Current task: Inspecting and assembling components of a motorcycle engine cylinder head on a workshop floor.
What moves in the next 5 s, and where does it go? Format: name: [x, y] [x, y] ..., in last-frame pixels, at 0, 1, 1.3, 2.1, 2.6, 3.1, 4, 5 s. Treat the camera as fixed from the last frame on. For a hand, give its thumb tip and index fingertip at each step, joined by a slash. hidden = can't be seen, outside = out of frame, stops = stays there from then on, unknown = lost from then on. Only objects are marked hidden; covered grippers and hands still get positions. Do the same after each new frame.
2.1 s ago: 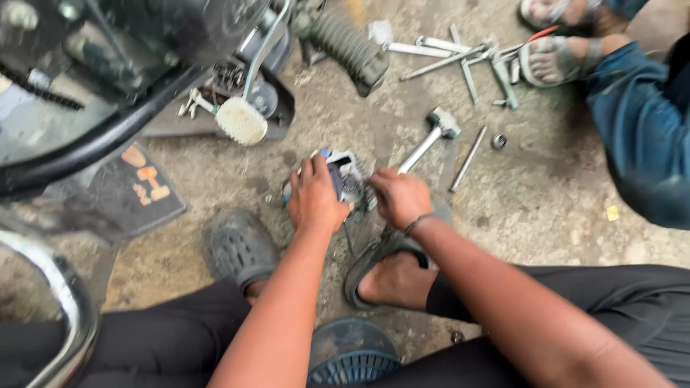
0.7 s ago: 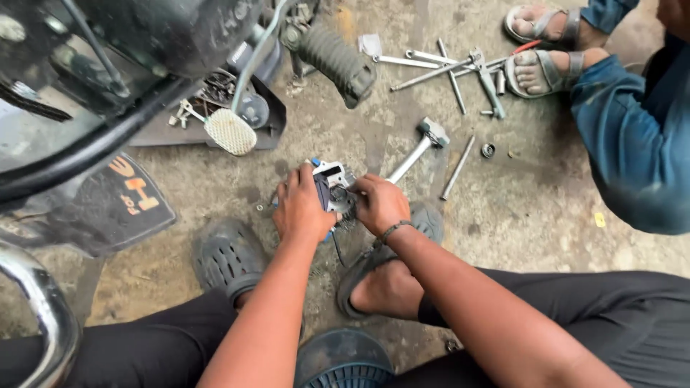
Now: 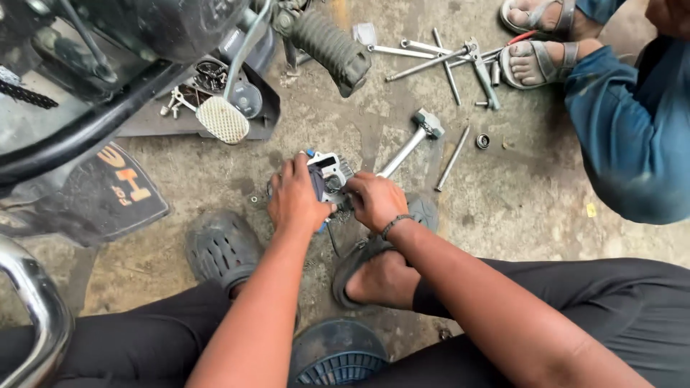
small red-handled screwdriver: hidden [360, 206] [354, 205] [347, 206] [346, 197] [345, 188] stops

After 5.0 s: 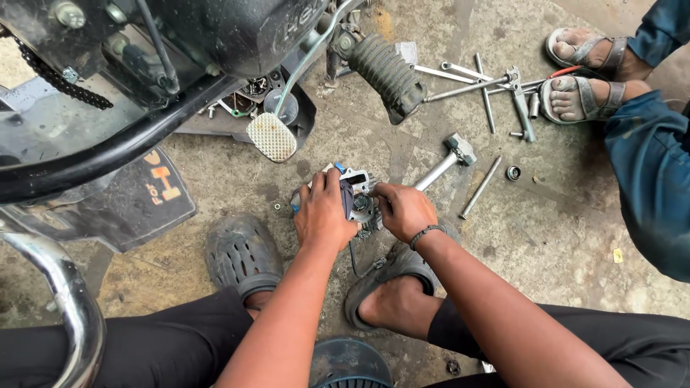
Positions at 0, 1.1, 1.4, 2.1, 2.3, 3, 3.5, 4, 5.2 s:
finned metal cylinder head: [359, 200] [355, 199] [355, 200] [344, 205] [347, 205] [354, 205] stops
dark grey cloth rag: [346, 197] [343, 197] [341, 195] [325, 202] [335, 202] [343, 200] [347, 196] [346, 198] [345, 201]
left hand: [356, 225]/[334, 173] [353, 224]/[334, 172] [352, 227]/[329, 171] [342, 232]/[317, 176] [346, 231]/[324, 176] [351, 226]/[333, 172] stops
right hand: [379, 199]/[373, 195] [373, 200]/[374, 195] [376, 199]/[373, 195] [374, 218]/[364, 209] [379, 216]/[369, 209] [384, 212]/[372, 206] [383, 210]/[374, 204] [374, 212]/[362, 207] [384, 207]/[371, 202]

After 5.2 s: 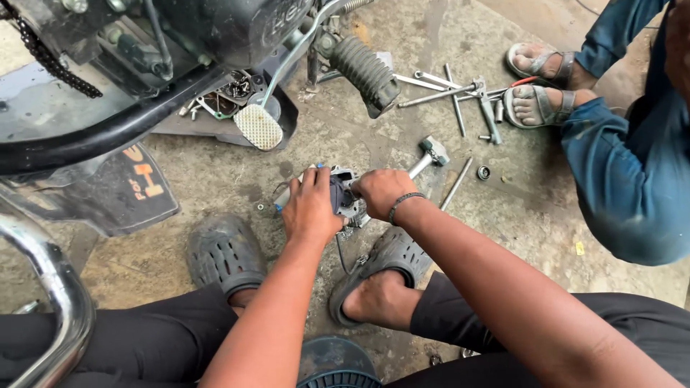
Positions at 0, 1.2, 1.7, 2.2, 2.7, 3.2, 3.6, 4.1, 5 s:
finned metal cylinder head: [346, 196] [319, 201] [320, 201] [321, 201] [320, 200] [321, 201] [319, 198] [319, 200] [320, 204]
dark grey cloth rag: [335, 194] [294, 203] [296, 203] [297, 203] [296, 202] [295, 202] [293, 200] [293, 202] [280, 186]
left hand: [340, 222]/[323, 170] [316, 231]/[293, 175] [322, 227]/[293, 174] [323, 227]/[291, 177] [318, 222]/[291, 176] [317, 223]/[289, 176] [316, 222]/[290, 176] [314, 222]/[289, 176] [300, 201]/[283, 172]
right hand: [372, 200]/[360, 196] [335, 228]/[326, 213] [336, 226]/[327, 220] [335, 226]/[325, 220] [328, 224]/[321, 218] [326, 226]/[318, 217] [322, 220]/[315, 211] [320, 221]/[313, 212] [363, 199]/[378, 179]

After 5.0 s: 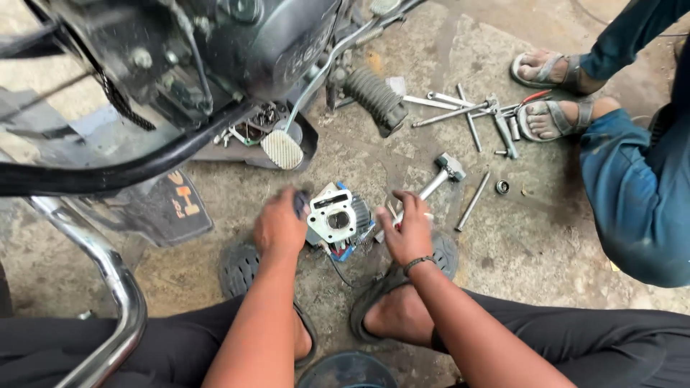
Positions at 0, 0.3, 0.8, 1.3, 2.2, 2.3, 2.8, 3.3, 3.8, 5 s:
finned metal cylinder head: [337, 218] [331, 221] [329, 220] [334, 218] [347, 231] [343, 239] [353, 252] [344, 245] [311, 209] [325, 244]
dark grey cloth rag: [301, 203] [340, 212] [366, 171] [386, 204] [554, 224] [566, 230] [481, 223] [478, 231] [489, 248] [307, 271]
small red-handled screwdriver: [391, 211] [389, 211] [389, 211] [389, 211] [389, 211] [389, 211] [389, 211] [389, 211] [389, 211] [367, 232]
left hand: [319, 216]/[303, 190] [324, 192]/[313, 180] [329, 254]/[284, 197] [332, 250]/[299, 206] [345, 242]/[326, 197] [345, 231]/[336, 230] [333, 231]/[349, 235] [318, 225]/[349, 244] [311, 211]/[282, 190] [321, 265]/[306, 264]
right hand: [377, 210]/[391, 192] [340, 202]/[347, 186] [354, 212]/[337, 190] [396, 207]/[391, 192] [585, 227]/[582, 196] [595, 224]/[591, 193] [502, 222]/[498, 201] [502, 223]/[500, 201] [534, 237]/[524, 215] [374, 232]/[374, 221]

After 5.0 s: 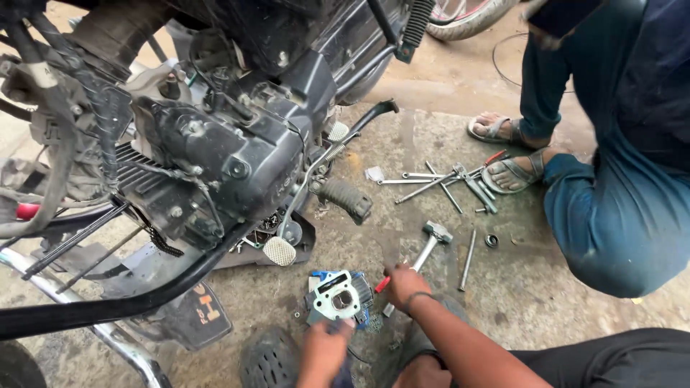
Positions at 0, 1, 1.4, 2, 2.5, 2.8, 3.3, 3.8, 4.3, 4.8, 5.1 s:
finned metal cylinder head: [341, 299] [341, 299] [341, 299] [348, 289] [348, 285] [348, 284] [345, 282] [346, 280] stops
dark grey cloth rag: [336, 329] [380, 327] [325, 314] hidden hidden hidden hidden hidden hidden hidden hidden
small red-handled screwdriver: [384, 282] [397, 311] [382, 319] [360, 289] [358, 288] [359, 284] [357, 280] stops
left hand: [348, 320]/[335, 322] [381, 336]/[372, 316] [327, 323]/[315, 310] [347, 310]/[316, 285] [357, 311]/[318, 282] [358, 310]/[319, 281] [355, 310]/[347, 282] [356, 307]/[346, 279] [352, 309]/[325, 284] [350, 309]/[315, 280] [346, 310]/[315, 279]
right hand: [390, 282]/[388, 272] [400, 299]/[400, 300] [384, 341]/[382, 340] [364, 298]/[361, 288] [362, 295]/[356, 289] [363, 293]/[358, 286] [364, 290]/[354, 282] [362, 287]/[353, 281] [360, 288]/[351, 282] stops

